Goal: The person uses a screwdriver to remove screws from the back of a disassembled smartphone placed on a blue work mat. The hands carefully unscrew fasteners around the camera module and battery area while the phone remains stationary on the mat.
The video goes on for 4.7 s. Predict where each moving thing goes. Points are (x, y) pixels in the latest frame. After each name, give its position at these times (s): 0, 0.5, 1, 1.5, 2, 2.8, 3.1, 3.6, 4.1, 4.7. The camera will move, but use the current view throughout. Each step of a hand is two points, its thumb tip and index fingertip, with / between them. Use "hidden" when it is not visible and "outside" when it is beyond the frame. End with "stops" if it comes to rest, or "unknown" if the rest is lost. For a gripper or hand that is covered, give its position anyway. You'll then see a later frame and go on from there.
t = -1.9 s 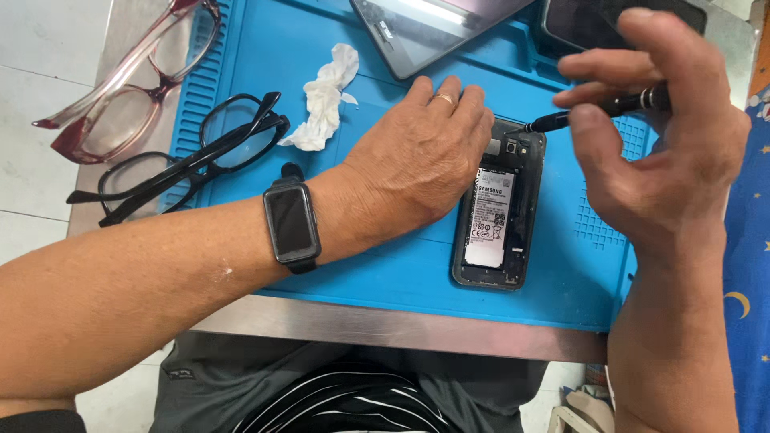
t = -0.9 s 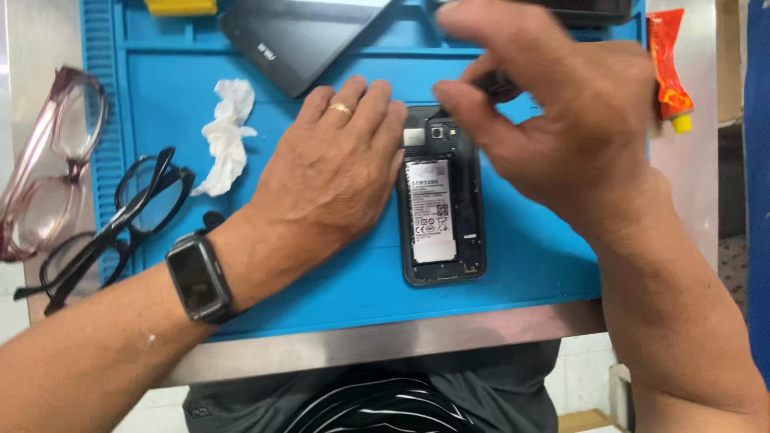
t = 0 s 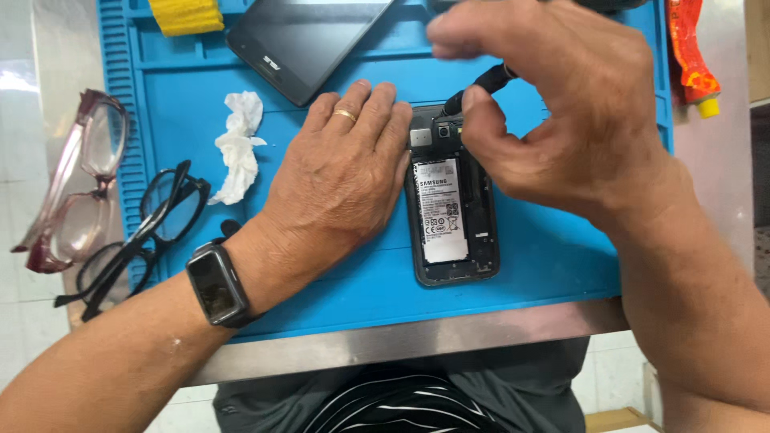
black precision screwdriver: (490, 81) (497, 75) (464, 101) (485, 91) (496, 83) (491, 89) (490, 87) (491, 97) (478, 98) (489, 86)
right hand: (492, 88)/(444, 39) (473, 65)/(455, 33) (476, 46)/(471, 34) (461, 89)/(440, 41) (470, 83)/(449, 22) (460, 74)/(444, 27) (474, 83)/(440, 27) (477, 70)/(434, 54) (484, 100)/(427, 61) (481, 101)/(445, 14)

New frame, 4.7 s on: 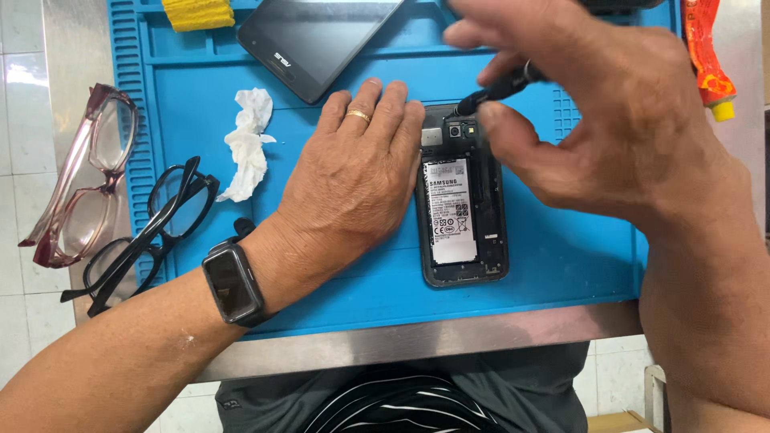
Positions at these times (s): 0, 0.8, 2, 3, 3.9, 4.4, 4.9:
black precision screwdriver: (505, 84) (514, 86) (468, 129) (508, 88) (492, 65) (498, 83) (607, 46)
left hand: (417, 144)/(415, 103) (419, 141)/(414, 102) (417, 142)/(413, 94) (406, 150)/(410, 100) (401, 140)/(406, 104) stops
right hand: (496, 99)/(464, 10) (502, 70)/(461, 50) (464, 82)/(437, 7) (461, 67)/(447, 5) (467, 87)/outside (480, 72)/(451, 11) (563, 26)/outside

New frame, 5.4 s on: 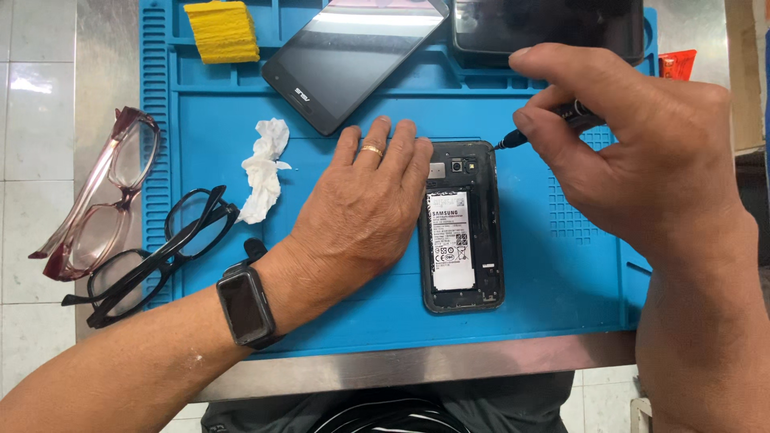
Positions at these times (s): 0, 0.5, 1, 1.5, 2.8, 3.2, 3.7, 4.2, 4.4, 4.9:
black precision screwdriver: (563, 115) (563, 119) (565, 119) (566, 134) (576, 114) (594, 105) (555, 126) (569, 121) (563, 125) (581, 120)
left hand: (414, 177)/(423, 139) (416, 178)/(423, 140) (416, 178)/(423, 141) (417, 180)/(424, 142) (414, 178)/(423, 142) (413, 178)/(423, 142) (415, 177)/(423, 143) (417, 178)/(425, 140) (416, 177)/(425, 141) (430, 176)/(430, 142)
right hand: (530, 103)/(527, 58) (533, 105)/(525, 70) (524, 100)/(540, 88) (529, 105)/(517, 91) (529, 101)/(539, 55) (539, 80)/(561, 54) (539, 131)/(504, 77) (518, 101)/(526, 72) (537, 114)/(523, 68) (523, 100)/(544, 76)

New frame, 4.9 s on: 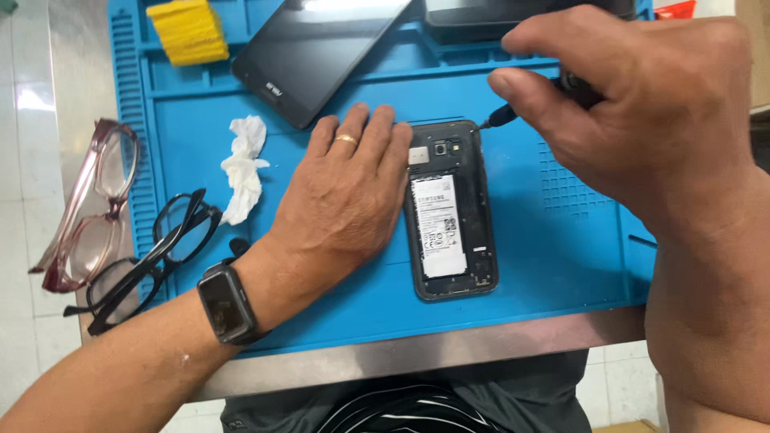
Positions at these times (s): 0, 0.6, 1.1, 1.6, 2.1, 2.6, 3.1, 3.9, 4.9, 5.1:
black precision screwdriver: (558, 88) (530, 91) (543, 90) (546, 93) (544, 93) (539, 91) (541, 96) (541, 97) (542, 98) (533, 103)
left hand: (407, 161)/(404, 125) (408, 167)/(407, 125) (407, 162)/(402, 124) (393, 157)/(394, 131) stops
right hand: (496, 72)/(515, 44) (488, 96)/(486, 27) (513, 82)/(499, 41) (519, 82)/(485, 65) (506, 84)/(495, 51) (513, 100)/(494, 33) (533, 94)/(491, 49) (514, 88)/(498, 41) (518, 89)/(487, 58) (504, 92)/(478, 61)

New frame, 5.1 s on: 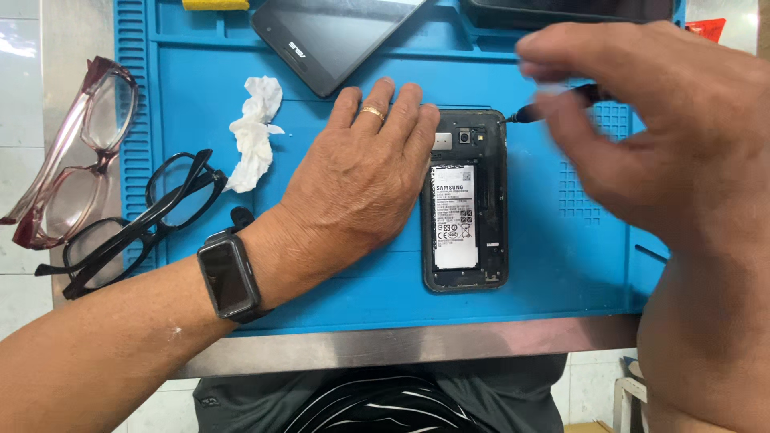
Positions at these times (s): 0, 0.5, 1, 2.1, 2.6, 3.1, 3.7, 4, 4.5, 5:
black precision screwdriver: (582, 96) (588, 88) (590, 78) (567, 101) (596, 88) (581, 83) (586, 87) (581, 90) (593, 93) (582, 91)
left hand: (416, 141)/(425, 108) (415, 141)/(424, 108) (431, 151)/(432, 108) (419, 145)/(428, 106) (422, 143)/(426, 110) (435, 152)/(435, 109) (433, 152)/(435, 106) (431, 153)/(433, 107) (434, 150)/(431, 105) (426, 145)/(425, 110)
right hand: (551, 82)/(532, 44) (553, 89)/(553, 19) (546, 81)/(555, 9) (553, 97)/(519, 62) (549, 70)/(562, 11) (537, 88)/outside (576, 76)/(537, 32) (581, 92)/(530, 41) (550, 74)/(555, 29) (574, 114)/(545, 9)

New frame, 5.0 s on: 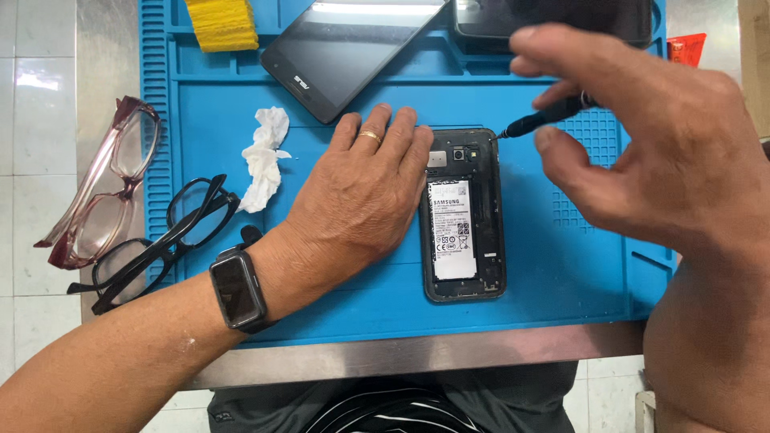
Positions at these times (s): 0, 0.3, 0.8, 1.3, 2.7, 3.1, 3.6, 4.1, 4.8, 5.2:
black precision screwdriver: (559, 111) (562, 112) (546, 120) (532, 126) (511, 110) (512, 107) (506, 111) (504, 115) (513, 105) (493, 116)
left hand: (422, 163)/(419, 131) (428, 168)/(422, 127) (417, 168)/(421, 125) (413, 167)/(421, 126) (416, 174)/(425, 124) (414, 172)/(424, 122) (416, 180)/(424, 124) (442, 210)/(424, 128) (458, 234)/(425, 129) (452, 214)/(430, 128)
right hand: (555, 131)/(520, 41) (540, 105)/(525, 55) (510, 99)/(517, 64) (493, 116)/(500, 83) (499, 102)/(469, 49) (477, 90)/(470, 39) (494, 103)/(468, 47) (499, 116)/(461, 55) (485, 94)/(481, 33) (468, 111)/(457, 59)

